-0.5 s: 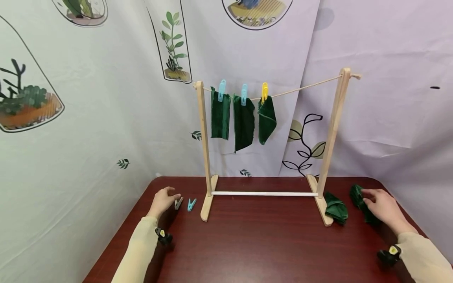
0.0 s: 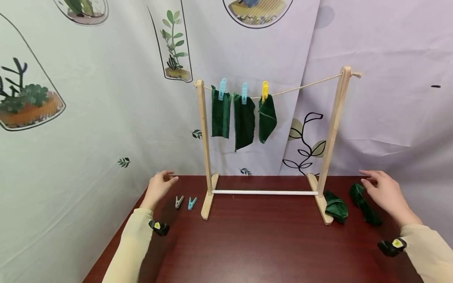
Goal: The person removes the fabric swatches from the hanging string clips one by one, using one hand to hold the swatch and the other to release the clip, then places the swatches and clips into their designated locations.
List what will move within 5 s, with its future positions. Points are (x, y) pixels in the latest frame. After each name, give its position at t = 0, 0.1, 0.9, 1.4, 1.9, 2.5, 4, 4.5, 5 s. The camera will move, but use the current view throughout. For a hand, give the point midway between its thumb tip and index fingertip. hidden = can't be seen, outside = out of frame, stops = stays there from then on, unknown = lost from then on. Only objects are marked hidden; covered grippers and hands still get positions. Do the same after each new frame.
left hand: (171, 176) (171, 173) (184, 158) (192, 144) (189, 130) (205, 111) (261, 84) (263, 82) (265, 84)
right hand: (362, 177) (362, 174) (346, 158) (334, 146) (323, 139) (305, 126) (270, 111) (270, 113) (274, 115)

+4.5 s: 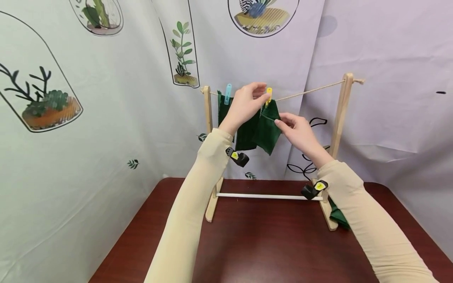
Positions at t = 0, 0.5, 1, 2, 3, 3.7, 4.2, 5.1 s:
wide green fabric swatch: (269, 127) (271, 129) (273, 130) (272, 130) (272, 129) (272, 129) (275, 130) (277, 134)
left hand: (266, 88) (268, 90) (270, 89) (271, 97) (270, 95) (270, 93) stops
right hand: (273, 118) (278, 119) (279, 119) (279, 120) (276, 118) (277, 119) (280, 120) (284, 123)

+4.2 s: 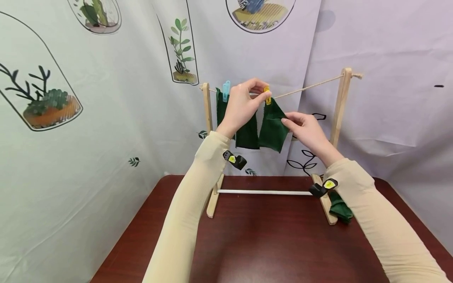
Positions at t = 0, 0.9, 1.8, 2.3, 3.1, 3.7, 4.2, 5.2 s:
yellow clothespin: (268, 95) (266, 94) (267, 91) (267, 87) (253, 102) (235, 113) (218, 127) (187, 154)
wide green fabric swatch: (274, 127) (276, 130) (285, 147) (290, 151) (295, 156) (304, 162) (315, 169) (342, 187)
left hand: (268, 89) (267, 89) (267, 86) (267, 83) (253, 98) (234, 109) (215, 122) (184, 150)
right hand: (279, 116) (282, 120) (287, 129) (287, 132) (290, 138) (297, 145) (306, 152) (336, 169)

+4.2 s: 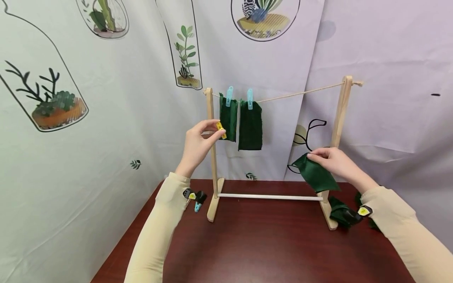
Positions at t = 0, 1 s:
yellow clothespin: (222, 130) (190, 157)
wide green fabric swatch: (316, 174) (342, 192)
left hand: (219, 126) (187, 152)
right hand: (307, 157) (336, 174)

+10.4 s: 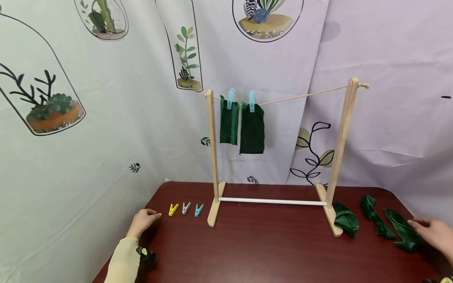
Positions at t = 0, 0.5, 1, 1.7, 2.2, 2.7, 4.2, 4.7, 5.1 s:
left hand: (152, 217) (147, 208) (153, 198) (163, 189) (171, 182) (179, 176) (203, 133) (214, 112) (229, 103)

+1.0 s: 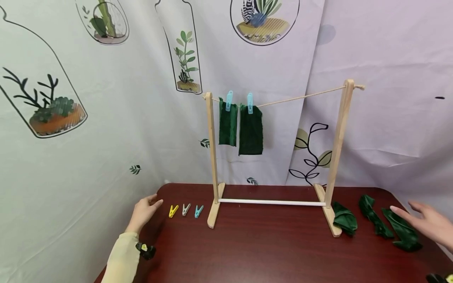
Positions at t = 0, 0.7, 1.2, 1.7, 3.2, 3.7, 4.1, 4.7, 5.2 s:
left hand: (153, 200) (164, 190) (171, 183) (179, 177) (202, 134) (212, 114) (228, 105) (240, 95) (248, 91)
right hand: (407, 206) (387, 190) (376, 184) (364, 178) (337, 142) (322, 132) (306, 126) (280, 133) (269, 140)

